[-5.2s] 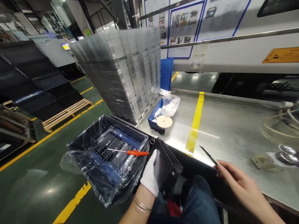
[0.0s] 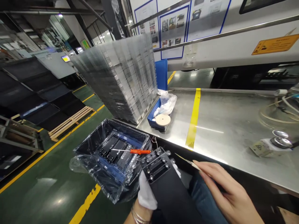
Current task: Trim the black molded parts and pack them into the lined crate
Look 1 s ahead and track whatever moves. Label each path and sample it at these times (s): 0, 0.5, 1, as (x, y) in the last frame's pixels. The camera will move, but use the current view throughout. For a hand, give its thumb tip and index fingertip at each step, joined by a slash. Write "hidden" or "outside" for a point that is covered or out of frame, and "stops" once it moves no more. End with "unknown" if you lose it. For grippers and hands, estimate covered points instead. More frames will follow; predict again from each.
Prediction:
slim metal trimming knife: (192, 164) (178, 167) (187, 158)
right hand: (202, 176)/(192, 167) (188, 174)/(179, 166) (197, 167)/(187, 158)

